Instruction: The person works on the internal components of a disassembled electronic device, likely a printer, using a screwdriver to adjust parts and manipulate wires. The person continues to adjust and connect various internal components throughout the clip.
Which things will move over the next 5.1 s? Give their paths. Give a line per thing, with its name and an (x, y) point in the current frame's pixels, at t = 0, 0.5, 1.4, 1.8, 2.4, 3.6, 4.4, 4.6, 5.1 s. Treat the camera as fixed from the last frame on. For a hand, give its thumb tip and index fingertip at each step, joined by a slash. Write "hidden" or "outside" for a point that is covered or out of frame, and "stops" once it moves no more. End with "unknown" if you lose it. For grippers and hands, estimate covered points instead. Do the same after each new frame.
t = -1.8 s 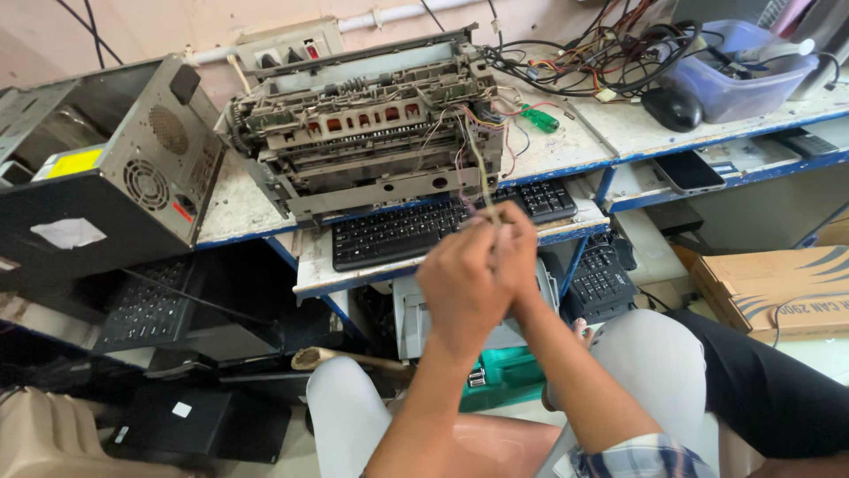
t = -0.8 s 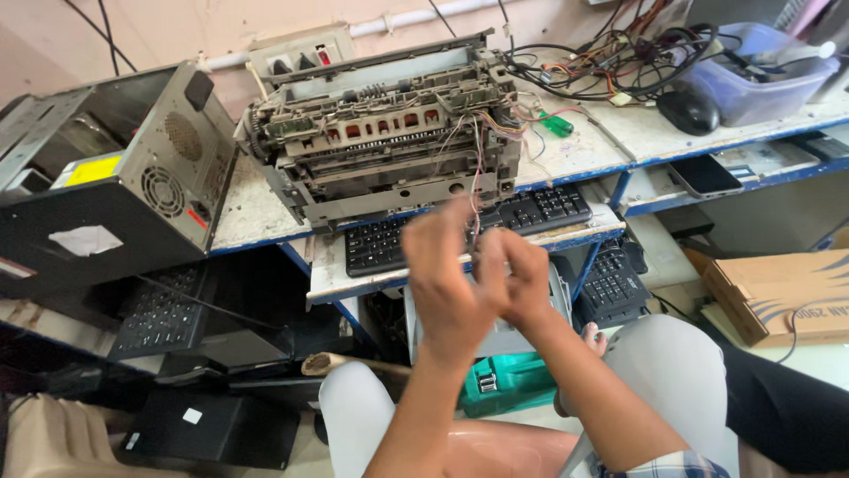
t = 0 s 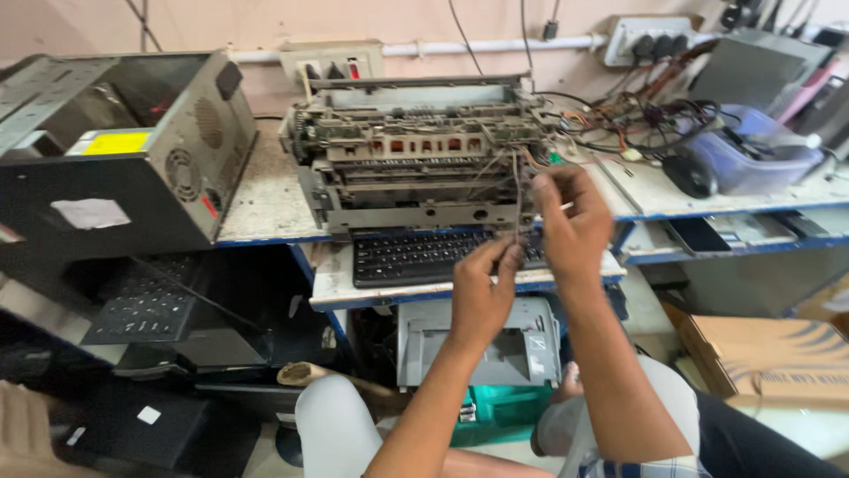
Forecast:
left hand: (516, 250)/(520, 240) (458, 215)/(432, 178) (465, 136)/(434, 95) (466, 135)/(435, 95) (464, 137)/(434, 97) (465, 137)/(435, 99) (465, 143)/(436, 102) (504, 211)/(492, 163) (483, 295)/(497, 273)
right hand: (543, 180)/(544, 177) (529, 162)/(536, 158) (525, 161)/(530, 165) (524, 153)/(529, 147) (518, 164)/(519, 156) (534, 172)/(534, 150) (506, 219)/(504, 175) (531, 218)/(523, 182) (562, 203)/(543, 187)

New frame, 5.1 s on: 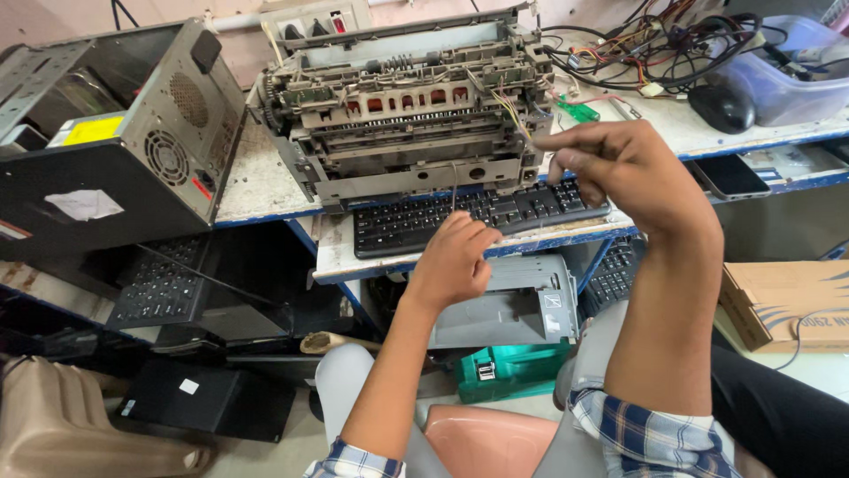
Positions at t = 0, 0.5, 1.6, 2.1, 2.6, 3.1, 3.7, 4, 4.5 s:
disassembled printer chassis: (405, 109) (405, 109) (398, 117) (400, 118) (400, 118) (396, 115) (383, 112) (383, 108) (396, 105)
yellow and purple wire bundle: (515, 119) (516, 136) (458, 176) (459, 176) (461, 176) (460, 175) (458, 177) (460, 173) (454, 178)
left hand: (484, 261)/(498, 238) (496, 218)/(502, 206) (473, 82)/(467, 48) (474, 84)/(467, 48) (476, 85)/(467, 48) (475, 85)/(465, 46) (471, 86)/(455, 48) (471, 81)/(456, 44) (474, 83)/(466, 44)
right hand: (561, 158)/(540, 142) (564, 195)/(542, 181) (544, 126)/(560, 116) (533, 131)/(538, 127) (565, 109)/(561, 109) (585, 85)/(596, 57) (561, 81)/(561, 69) (563, 68)/(558, 51) (566, 66)/(559, 57)

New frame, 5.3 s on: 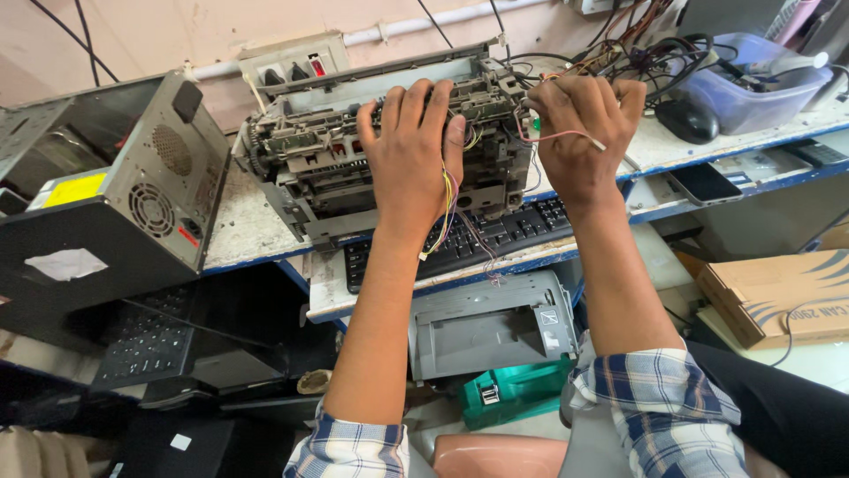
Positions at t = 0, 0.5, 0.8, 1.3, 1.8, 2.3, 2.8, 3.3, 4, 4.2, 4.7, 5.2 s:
right hand: (541, 97)/(539, 97) (539, 94)/(536, 97) (542, 96)/(535, 97) (538, 126)/(543, 122) (543, 131)/(523, 121) (541, 125)/(531, 116) (529, 104)/(531, 94) (550, 111)/(555, 92) (520, 152)/(529, 151) (528, 145)/(530, 117) (536, 141)/(527, 119) (514, 138)/(518, 128)

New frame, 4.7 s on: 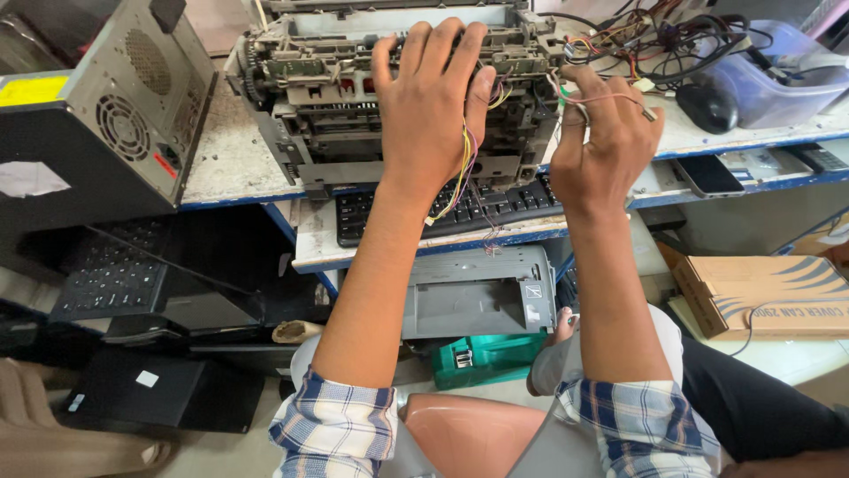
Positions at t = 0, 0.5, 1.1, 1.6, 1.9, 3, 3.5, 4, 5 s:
yellow and purple wire bundle: (466, 166) (465, 163) (468, 164) (471, 166) (508, 142) (524, 137) (515, 138) (515, 140) (512, 132)
white wires with connector: (564, 96) (556, 92) (565, 124) (601, 76) (589, 81) (547, 97) (544, 92) (539, 90) hidden
left hand: (487, 72)/(479, 25) (486, 71)/(476, 23) (485, 71)/(474, 25) (505, 80)/(476, 21) (538, 88)/(475, 17) (560, 99)/(485, 15) (539, 106)/(489, 11) (532, 102)/(486, 13) (522, 108)/(488, 12)
right hand: (571, 102)/(566, 75) (548, 96)/(555, 84) (580, 70)/(564, 86) (580, 62)/(581, 64) (564, 70)/(574, 64) (552, 108)/(553, 99) (545, 120)/(545, 96) (550, 112)/(544, 88) (531, 117)/(523, 99)

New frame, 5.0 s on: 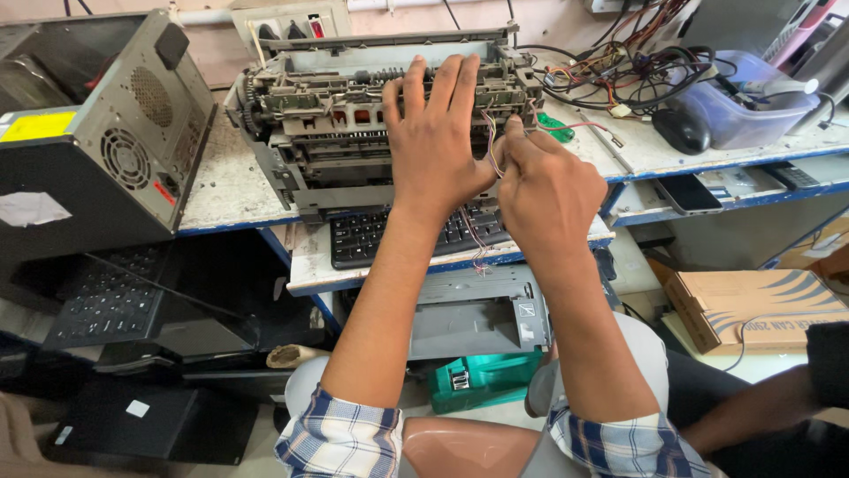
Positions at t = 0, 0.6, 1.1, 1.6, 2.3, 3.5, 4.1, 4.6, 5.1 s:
right hand: (512, 146)/(504, 130) (525, 138)/(516, 128) (542, 146)/(535, 129) (535, 152)/(510, 128) (524, 138)/(518, 127) (528, 130)/(526, 117) (524, 134)/(506, 122) (519, 123)/(517, 117) (521, 134)/(511, 125)

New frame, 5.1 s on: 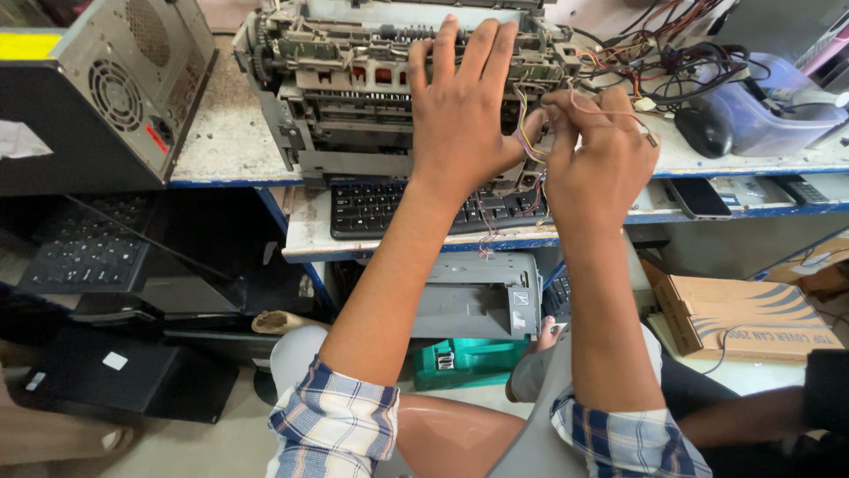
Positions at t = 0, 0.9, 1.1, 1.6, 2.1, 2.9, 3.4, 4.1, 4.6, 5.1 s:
yellow and purple wire bundle: (529, 146) (564, 136) (550, 147) (530, 150) (524, 157) (516, 150) (531, 150) (517, 147) (509, 167) (509, 167)
white wires with connector: (548, 106) (553, 111) (552, 114) (548, 123) (539, 108) (533, 107) (550, 130) (491, 129) (481, 138) (481, 138)
left hand: (535, 116)/(505, 22) (544, 86)/(506, 27) (544, 86)/(508, 26) (545, 94)/(508, 23) (527, 104)/(510, 21) (521, 112)/(501, 19) (534, 110)/(504, 20) (544, 90)/(507, 28) (535, 77)/(517, 24) (531, 77)/(511, 23)
right hand: (558, 115)/(550, 105) (570, 111)/(566, 102) (562, 123)/(557, 118) (554, 133)/(559, 119) (568, 130)/(554, 106) (561, 129)/(538, 114) (569, 123)/(563, 111) (472, 185)/(461, 159) (749, 122)/(712, 127) (573, 134)/(588, 127)

